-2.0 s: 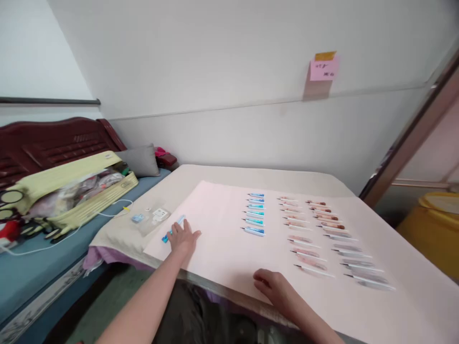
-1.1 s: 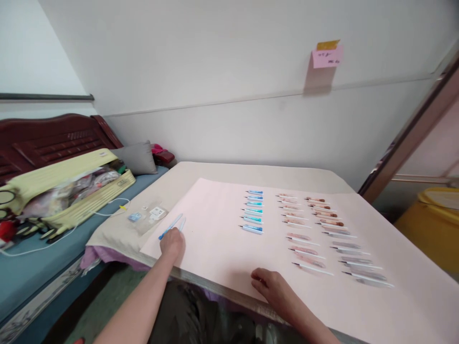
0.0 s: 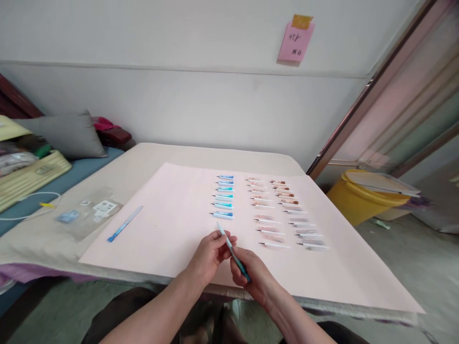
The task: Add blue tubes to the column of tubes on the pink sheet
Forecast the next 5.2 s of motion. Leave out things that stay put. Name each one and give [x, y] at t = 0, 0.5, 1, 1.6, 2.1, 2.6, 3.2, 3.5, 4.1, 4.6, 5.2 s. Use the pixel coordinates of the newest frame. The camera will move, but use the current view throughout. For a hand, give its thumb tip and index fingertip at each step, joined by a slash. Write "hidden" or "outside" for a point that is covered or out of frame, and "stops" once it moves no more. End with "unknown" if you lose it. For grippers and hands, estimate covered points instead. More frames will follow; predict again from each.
teal and white pen: [232, 251] [229, 248] [229, 248] [229, 246] [229, 247] [229, 249] [227, 247] [224, 246] [226, 246] [231, 240] [232, 239]
left hand: [226, 235]/[228, 234] [225, 234]/[224, 236] [223, 233]/[223, 230] [224, 232]/[223, 231] [225, 234]/[223, 233] [224, 233]/[223, 233] [221, 231]/[220, 234] [212, 228]/[211, 233] [215, 231]/[214, 235] [211, 226]/[210, 231] [218, 229]/[216, 232]
right hand: [235, 245]/[233, 261] [230, 250]/[230, 263] [231, 251]/[237, 265] [233, 253]/[235, 259] [233, 252]/[235, 259] [234, 245]/[228, 259] [232, 255]/[233, 257] [233, 252]/[228, 248] [237, 244]/[235, 244] [251, 244]/[248, 239] [249, 241]/[248, 240]

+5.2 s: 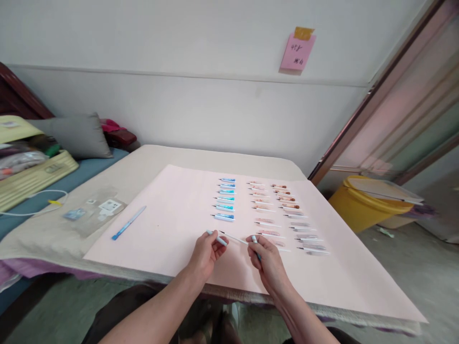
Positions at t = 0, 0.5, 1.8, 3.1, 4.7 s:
teal and white pen: [233, 240] [230, 248] [240, 262] [225, 243] [222, 227]
left hand: [219, 231]/[218, 234] [229, 239]/[227, 241] [241, 258]/[242, 254] [229, 241]/[226, 241] [222, 234]/[218, 228]
right hand: [250, 243]/[249, 242] [238, 249]/[238, 250] [238, 247]/[235, 252] [232, 250]/[234, 245] unknown

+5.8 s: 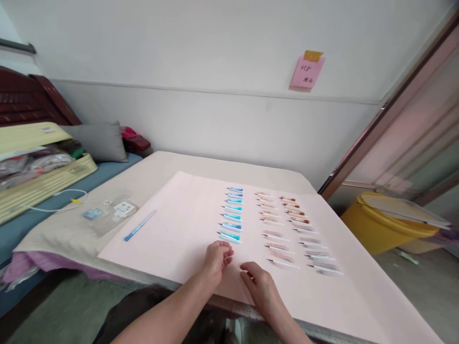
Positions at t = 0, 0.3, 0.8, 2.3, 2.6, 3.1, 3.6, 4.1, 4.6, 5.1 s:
left hand: [230, 249]/[229, 245] [218, 227]/[220, 228] [218, 227]/[220, 229] [218, 228]/[221, 232] [215, 225]/[219, 225] [218, 229]/[221, 231] [213, 223]/[218, 225] [217, 226]/[220, 229] [215, 225]/[220, 226] [220, 220]/[219, 218]
right hand: [244, 272]/[238, 267] [247, 272]/[240, 269] [246, 275]/[239, 274] [243, 277]/[236, 277] stops

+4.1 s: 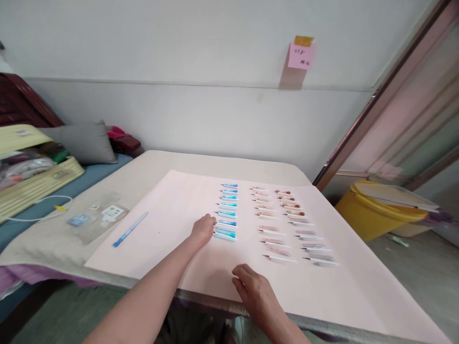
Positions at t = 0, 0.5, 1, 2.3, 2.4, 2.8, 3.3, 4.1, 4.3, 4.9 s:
left hand: [211, 225]/[215, 227] [210, 224]/[214, 224] [214, 219]/[213, 217] [211, 214]/[207, 213] [210, 213]/[207, 212] [213, 217]/[212, 216] [214, 231]/[216, 226] [213, 229]/[217, 224] [213, 229]/[217, 223] [212, 222]/[213, 217]

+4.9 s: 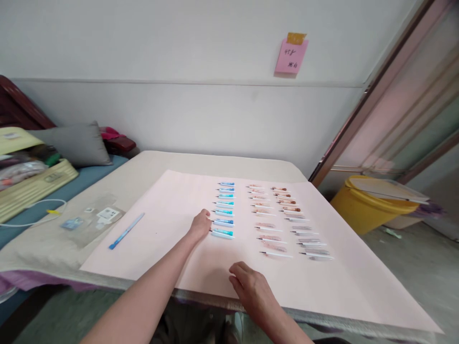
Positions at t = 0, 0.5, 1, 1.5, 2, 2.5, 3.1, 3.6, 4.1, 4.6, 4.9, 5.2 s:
blue and white pen: [127, 230] [127, 230] [127, 230] [127, 230] [133, 229] [139, 227] [233, 252] [237, 259] stops
right hand: [235, 276]/[229, 276] [235, 276]/[229, 277] [235, 276]/[229, 277] [236, 274]/[230, 277] [236, 272]/[230, 275] [235, 272]/[229, 275] [244, 250]/[231, 263] [240, 255]/[237, 270] [237, 263]/[237, 270] [239, 260]/[237, 272] [234, 265]/[236, 274] [237, 262]/[240, 275]

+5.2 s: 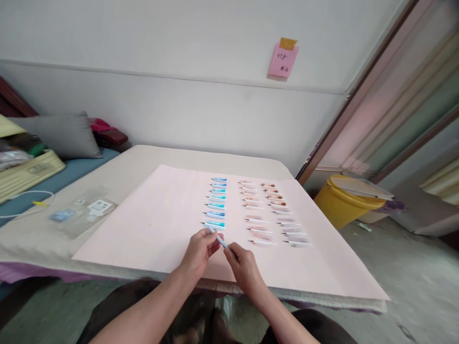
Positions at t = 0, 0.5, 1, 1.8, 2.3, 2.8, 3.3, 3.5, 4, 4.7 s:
blue and white pen: [224, 245] [222, 243] [220, 244] [221, 241] [229, 234] [223, 244] [229, 252] [233, 255] [231, 252] [218, 241]
left hand: [218, 232]/[217, 232] [219, 231]/[218, 233] [209, 226]/[207, 228] [209, 226]/[202, 224] [213, 230]/[210, 229] [221, 236]/[220, 236] [230, 245]/[230, 243] [233, 250]/[234, 247] [235, 248]/[234, 246] [221, 236]/[218, 235]
right hand: [227, 248]/[229, 259] [226, 246]/[226, 256] [229, 250]/[228, 252] [237, 244]/[239, 245] [243, 239]/[247, 241] [228, 248]/[230, 250] [236, 241]/[233, 245] [233, 243]/[229, 247] [235, 239]/[224, 251] [223, 247]/[223, 239]

